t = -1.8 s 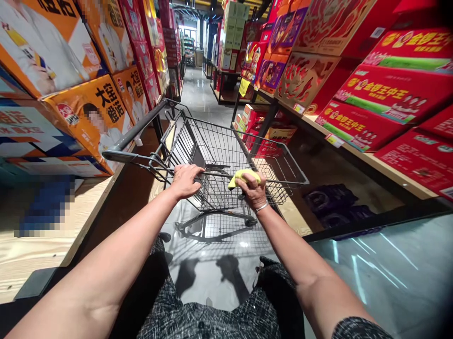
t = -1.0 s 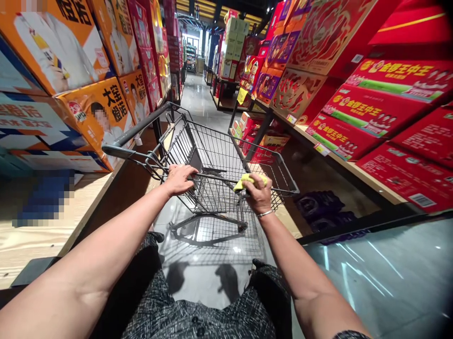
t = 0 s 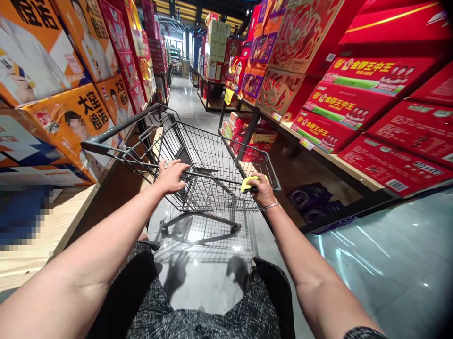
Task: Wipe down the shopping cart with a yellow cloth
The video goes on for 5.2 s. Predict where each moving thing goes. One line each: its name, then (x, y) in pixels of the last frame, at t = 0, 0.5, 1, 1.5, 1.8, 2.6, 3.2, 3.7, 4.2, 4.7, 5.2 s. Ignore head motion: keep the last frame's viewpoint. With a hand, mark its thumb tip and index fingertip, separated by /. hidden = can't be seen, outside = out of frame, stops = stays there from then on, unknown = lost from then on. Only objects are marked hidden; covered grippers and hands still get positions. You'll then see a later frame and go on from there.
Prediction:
black wire shopping cart: (197, 169) (199, 166) (202, 170) (207, 176) (208, 175) (208, 176) (203, 177) (198, 182) (201, 181) (203, 182) (199, 183)
yellow cloth: (248, 184) (230, 182) (266, 199) (232, 223) (242, 236) (244, 237) (264, 234) (251, 235) (232, 256) (264, 248) hidden
left hand: (184, 181)/(191, 169) (209, 187)/(216, 179) (214, 190)/(215, 187) (214, 192)/(208, 194) (210, 189)/(205, 190) (229, 210)/(233, 200) (215, 209)/(219, 203) (219, 226)/(216, 222) (221, 222)/(217, 219) (221, 220)/(218, 218) (232, 246)/(239, 234)
right hand: (252, 189)/(246, 184) (236, 186)/(230, 183) (264, 203)/(260, 199) (225, 235)/(221, 235) (234, 247)/(232, 248) (237, 244)/(231, 242) (270, 246)/(258, 237) (253, 244)/(244, 231) (223, 268)/(215, 267) (264, 258)/(257, 246) unknown

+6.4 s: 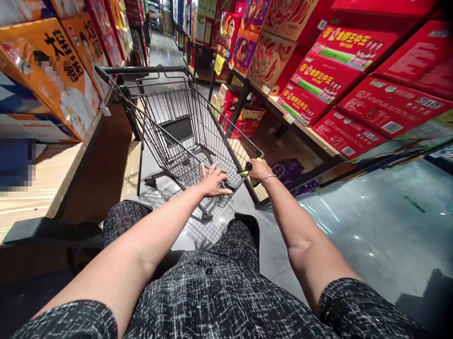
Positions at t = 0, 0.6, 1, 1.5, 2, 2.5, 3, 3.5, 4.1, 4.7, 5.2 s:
black wire shopping cart: (190, 139) (192, 136) (193, 136) (190, 134) (189, 135) (183, 132) (180, 133) (178, 136) (175, 137) (172, 136) (174, 133)
yellow cloth: (250, 168) (222, 169) (183, 181) (186, 177) (189, 174) (181, 197) (175, 180) (181, 196) (184, 170) (186, 189) (171, 181)
left hand: (232, 193)/(227, 185) (198, 173)/(196, 178) (175, 155)/(178, 169) (169, 152)/(176, 170) (162, 152)/(166, 170) (151, 153)/(156, 171) (160, 157)/(164, 167) (159, 182)/(159, 164) (152, 177)/(151, 168) (152, 170)/(153, 167) (142, 163)/(151, 166)
right hand: (249, 171)/(246, 171) (223, 175)/(217, 170) (184, 191)/(174, 189) unknown

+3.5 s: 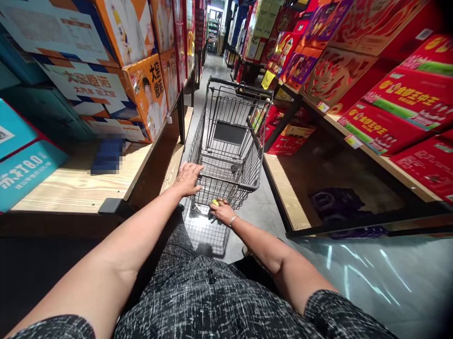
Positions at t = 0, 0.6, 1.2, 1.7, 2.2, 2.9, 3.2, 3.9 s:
yellow cloth: (215, 203) (227, 179) (221, 198) (210, 187) (234, 190) (222, 203) (234, 180) (238, 178)
left hand: (201, 186)/(204, 169) (196, 180)/(196, 172) (198, 175)/(198, 171) (192, 166)/(197, 170) (188, 161)/(189, 165) (206, 182)/(212, 175) (207, 180)/(210, 174) (223, 187)/(224, 180)
right hand: (212, 212)/(210, 213) (231, 186)/(223, 178) (219, 206)/(214, 204) (207, 197)/(203, 193) (232, 198)/(225, 195) (214, 212)/(211, 213) (231, 190)/(224, 184) (240, 183)/(238, 174)

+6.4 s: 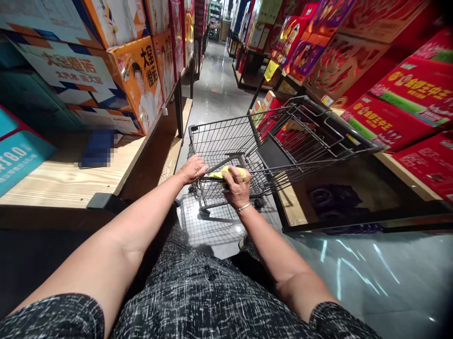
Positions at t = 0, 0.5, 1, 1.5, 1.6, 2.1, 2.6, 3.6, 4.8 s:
black wire shopping cart: (262, 158) (263, 157) (261, 156) (257, 155) (257, 155) (259, 159) (258, 162) (258, 161) (251, 161)
yellow cloth: (226, 173) (250, 167) (215, 173) (208, 195) (211, 187) (214, 186) (212, 181) (206, 166) (214, 196)
left hand: (208, 167)/(202, 175) (199, 166)/(200, 170) (205, 163)/(211, 172) (199, 161)/(203, 173) (196, 159)/(200, 172) (197, 164)/(202, 168) (196, 164)/(199, 169) (199, 177)/(203, 165) (208, 168)/(211, 165)
right hand: (225, 184)/(219, 175) (254, 174)/(246, 168) (216, 181)/(209, 176) (202, 203)/(199, 200) (210, 195)/(206, 190) (217, 194)/(211, 191) unknown

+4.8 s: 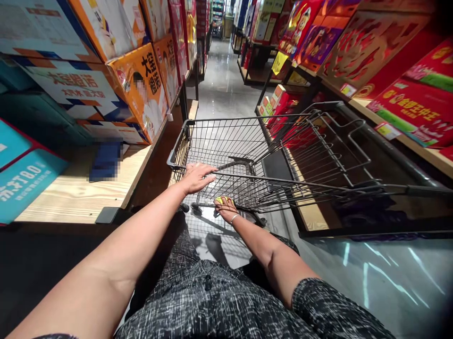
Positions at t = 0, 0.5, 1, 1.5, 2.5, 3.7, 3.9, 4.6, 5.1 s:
yellow cloth: (223, 202) (269, 183) (261, 181) (253, 178) (223, 163) (236, 195) (239, 200) (244, 202) (286, 194)
left hand: (215, 176)/(218, 172) (212, 168)/(214, 173) (224, 172)/(225, 174) (220, 172)/(223, 173) (209, 163)/(209, 171) (235, 177)/(237, 172) (234, 175)/(236, 172) (226, 166)/(227, 168) (223, 165)/(223, 167)
right hand: (217, 209)/(214, 204) (264, 192)/(255, 185) unknown

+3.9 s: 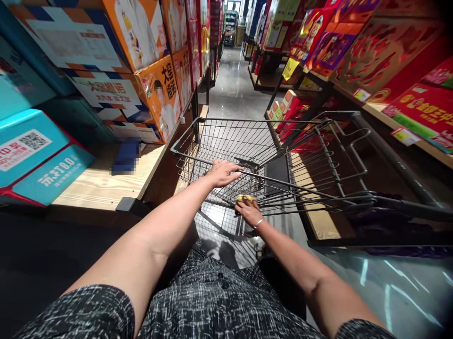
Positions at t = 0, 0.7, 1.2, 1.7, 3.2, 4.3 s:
yellow cloth: (245, 200) (250, 202) (292, 195) (249, 210) (385, 192) (400, 185)
left hand: (241, 174)/(243, 171) (234, 166)/(234, 168) (231, 164)/(231, 167) (230, 164)/(230, 167) (253, 183)/(253, 173) (271, 176)/(270, 169)
right hand: (244, 208)/(239, 207) (249, 210)/(240, 208) (287, 204)/(279, 199) (249, 218)/(243, 216) (380, 203)/(375, 186) (401, 193)/(394, 187)

